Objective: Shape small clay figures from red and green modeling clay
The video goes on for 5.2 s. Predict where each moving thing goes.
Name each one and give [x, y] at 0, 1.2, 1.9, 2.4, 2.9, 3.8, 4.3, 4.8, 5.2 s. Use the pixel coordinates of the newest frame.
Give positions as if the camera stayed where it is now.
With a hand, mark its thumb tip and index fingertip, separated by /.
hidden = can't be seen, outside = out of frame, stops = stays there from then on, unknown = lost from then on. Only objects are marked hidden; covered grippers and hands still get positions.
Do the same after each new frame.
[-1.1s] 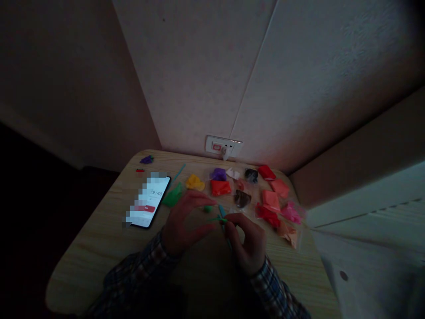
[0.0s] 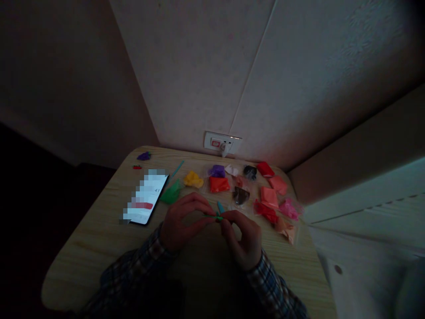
thin green clay stem with leaf: [218, 218] [217, 220] [217, 220] [217, 220] [215, 217] [210, 213] [210, 215] [209, 214] [211, 218]
teal plastic sculpting tool: [223, 219] [223, 219] [223, 218] [223, 219] [223, 219] [224, 219] [225, 220] [225, 221] [228, 232]
left hand: [216, 219]/[216, 216] [214, 220]/[213, 218] [214, 218]/[212, 217] [215, 219]/[213, 216] [213, 223]/[215, 211] [208, 217]/[208, 209] [211, 216]/[208, 213] [210, 215]/[208, 214] [212, 220]/[210, 221]
right hand: [223, 221]/[218, 224] [221, 223]/[216, 224] [221, 224]/[216, 225] [221, 224]/[216, 225] [221, 223]/[216, 220] [217, 221]/[212, 217] [211, 220]/[211, 218] [211, 221]/[213, 217] [222, 214]/[212, 208]

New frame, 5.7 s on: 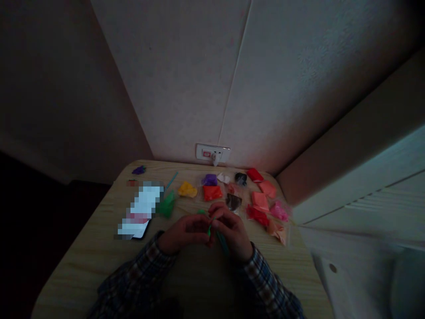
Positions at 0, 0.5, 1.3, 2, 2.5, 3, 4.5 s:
teal plastic sculpting tool: [221, 238] [221, 235] [218, 228] stops
left hand: [209, 238]/[212, 230] [211, 236]/[207, 235] [212, 236]/[210, 226] [212, 229]/[208, 230] stops
right hand: [213, 222]/[211, 225] [211, 232]/[207, 226] [210, 227]/[209, 226] [213, 225]/[211, 228] stops

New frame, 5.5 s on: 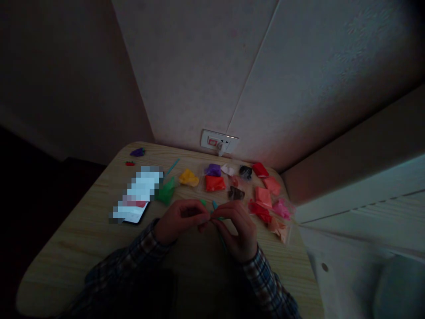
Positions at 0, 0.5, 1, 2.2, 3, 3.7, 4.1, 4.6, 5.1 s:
thin green clay stem with leaf: [216, 218] [216, 217] [215, 216] [211, 213] [211, 212] [212, 213] [209, 212] [209, 211] [209, 215]

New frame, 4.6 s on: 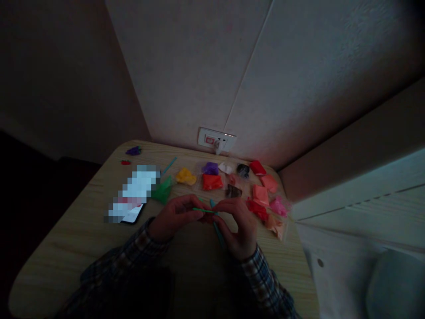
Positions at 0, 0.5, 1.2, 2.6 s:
left hand: [205, 215]/[204, 214] [208, 217]/[205, 216] [210, 224]/[205, 219] [212, 222]/[207, 218]

